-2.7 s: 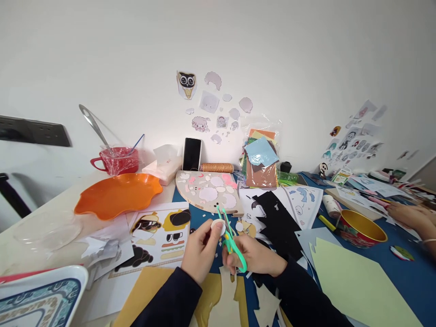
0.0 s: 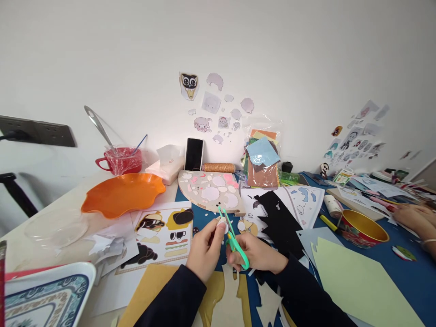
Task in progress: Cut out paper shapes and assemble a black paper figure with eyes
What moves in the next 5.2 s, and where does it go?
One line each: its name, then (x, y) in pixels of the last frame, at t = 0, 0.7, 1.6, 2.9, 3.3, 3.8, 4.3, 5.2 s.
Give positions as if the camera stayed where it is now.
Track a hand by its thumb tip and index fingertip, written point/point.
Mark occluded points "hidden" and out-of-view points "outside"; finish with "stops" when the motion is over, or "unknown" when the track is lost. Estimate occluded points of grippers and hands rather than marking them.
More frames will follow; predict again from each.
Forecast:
right hand: (228, 262)/(238, 268) (226, 264)/(236, 268) (227, 263)/(234, 267) (228, 263)/(237, 267) (229, 259)/(236, 268) (228, 262)/(240, 269) (228, 263)/(239, 267) (232, 263)/(247, 271)

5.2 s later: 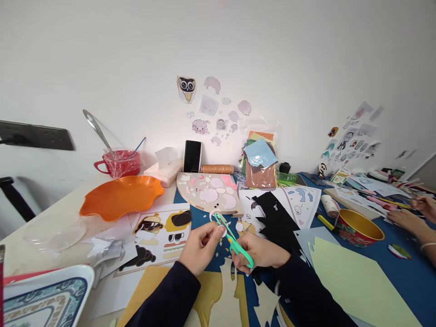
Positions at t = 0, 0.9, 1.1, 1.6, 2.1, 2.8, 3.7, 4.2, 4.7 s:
green scissors: (234, 243) (250, 219) (247, 223) (246, 222) (230, 239) (229, 241) (236, 232) (231, 240) (230, 240)
small white paper circle: (223, 231) (228, 238) (228, 239) (229, 232) (220, 227) (220, 229) (217, 227) (219, 226) (221, 228)
left hand: (224, 226)/(213, 244) (230, 231)/(231, 239) (232, 233)/(231, 237) (229, 228)/(228, 229) (224, 222)/(219, 232) (223, 224)/(219, 235) (222, 223)/(218, 232) stops
right hand: (229, 264)/(245, 272) (234, 241)/(236, 230) (231, 243)/(234, 228) (228, 238)/(232, 232) (230, 260)/(224, 263) (225, 265)/(228, 273) (235, 246)/(231, 254) (225, 259)/(226, 265) (225, 260)/(225, 260)

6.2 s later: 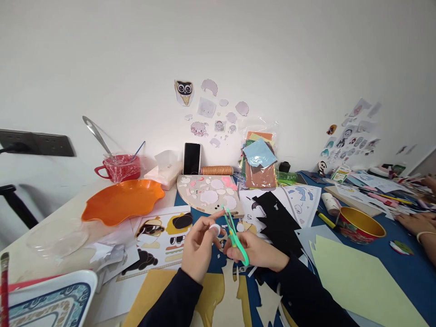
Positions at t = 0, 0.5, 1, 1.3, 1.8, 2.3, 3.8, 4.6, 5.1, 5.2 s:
right hand: (226, 254)/(226, 254) (228, 259)/(225, 262) (229, 253)/(228, 259) (231, 260)/(227, 261) (225, 262)/(230, 267) (228, 259)/(232, 265) (231, 258)/(230, 263) (229, 265)/(230, 269) (228, 267)/(234, 271) (228, 266)/(234, 272)

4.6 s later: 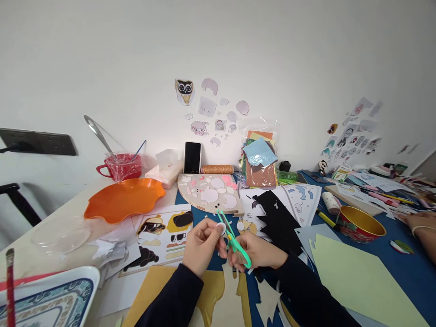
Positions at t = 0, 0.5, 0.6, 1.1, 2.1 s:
green scissors: (232, 240) (233, 242) (233, 241) (234, 237) (263, 203)
right hand: (228, 262)/(230, 266) (228, 264)/(233, 268) (228, 263)/(234, 269) (230, 259)/(234, 267) (250, 219)/(251, 209)

